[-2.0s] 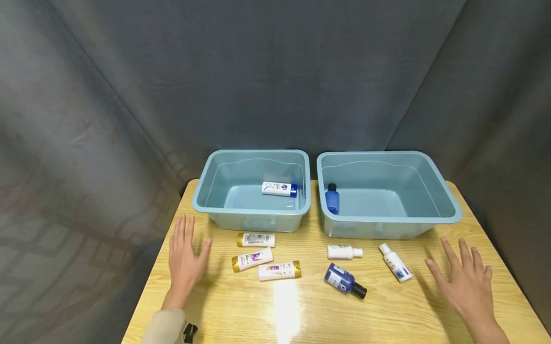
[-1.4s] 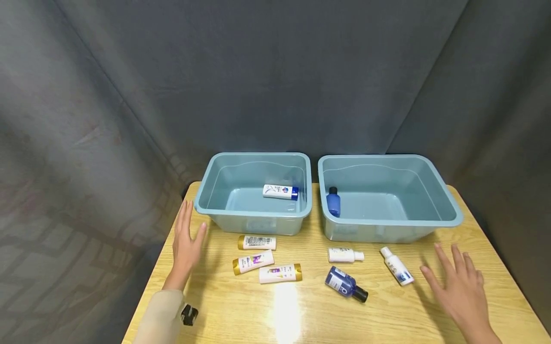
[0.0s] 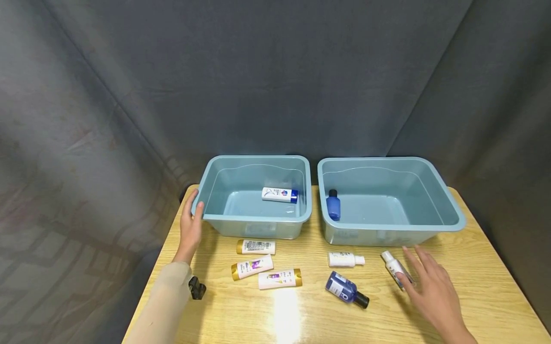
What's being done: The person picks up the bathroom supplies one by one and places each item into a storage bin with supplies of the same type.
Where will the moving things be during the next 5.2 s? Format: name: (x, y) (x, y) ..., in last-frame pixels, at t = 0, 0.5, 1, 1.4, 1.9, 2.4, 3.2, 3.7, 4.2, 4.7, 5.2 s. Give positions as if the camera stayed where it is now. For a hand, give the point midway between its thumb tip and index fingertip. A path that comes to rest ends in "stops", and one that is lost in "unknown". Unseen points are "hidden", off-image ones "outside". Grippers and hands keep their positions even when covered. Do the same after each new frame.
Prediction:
right hand: (407, 261) (389, 263) (365, 268) (348, 275) (327, 279) (308, 282) (287, 284) (280, 285) stops

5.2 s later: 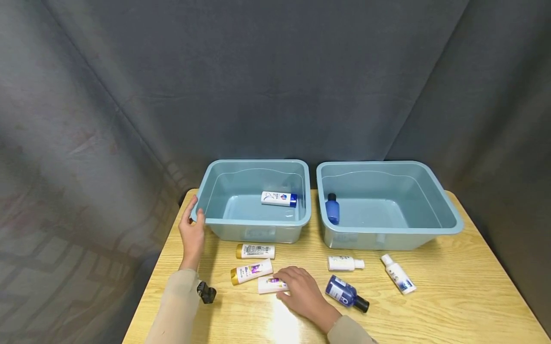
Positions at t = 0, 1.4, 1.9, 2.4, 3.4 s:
white shampoo bottle with gold cap: (280, 285) (276, 289) (274, 288) (273, 282) (273, 256)
right hand: (277, 289) (275, 291) (274, 293) (273, 286) (274, 259)

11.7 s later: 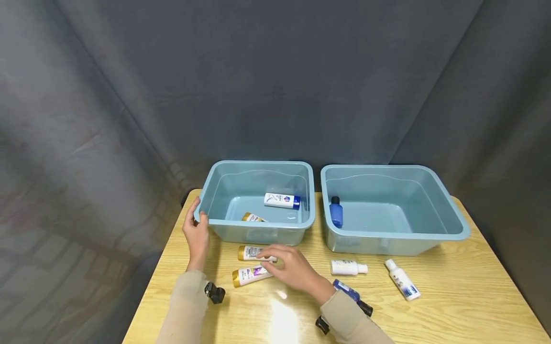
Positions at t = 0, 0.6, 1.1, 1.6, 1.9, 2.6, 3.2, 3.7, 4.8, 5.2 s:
right hand: (261, 265) (257, 271) (255, 272) stops

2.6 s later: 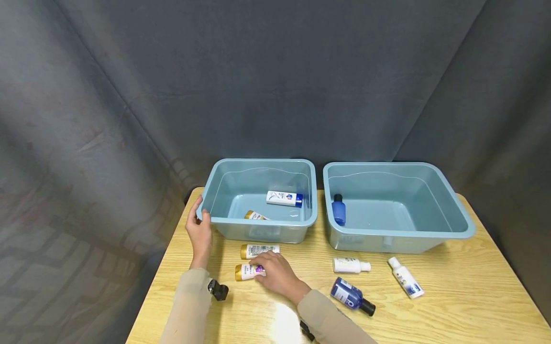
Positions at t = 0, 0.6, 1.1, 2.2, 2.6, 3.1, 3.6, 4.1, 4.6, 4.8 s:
white shampoo bottle with gold cap: (257, 270) (257, 269) (257, 270) (256, 270) (255, 270) (255, 270) (255, 266) (252, 261) (250, 252) (251, 249)
right hand: (254, 274) (256, 273) (256, 273) (255, 274) (254, 273) (255, 272) (256, 269) (254, 266) (254, 257) (254, 253)

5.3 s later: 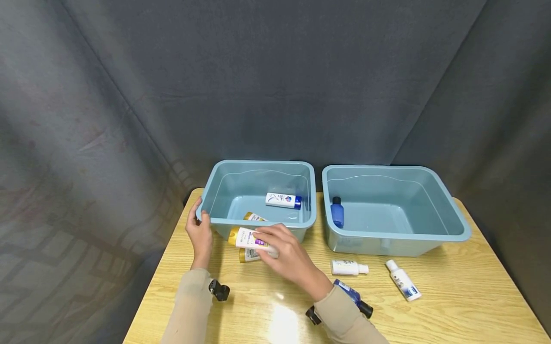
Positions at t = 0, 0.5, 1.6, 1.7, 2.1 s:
white shampoo bottle with gold cap: (253, 241) (256, 236) (266, 222) (268, 220) (273, 215)
right hand: (256, 246) (258, 240) (269, 226) (270, 224) (274, 218)

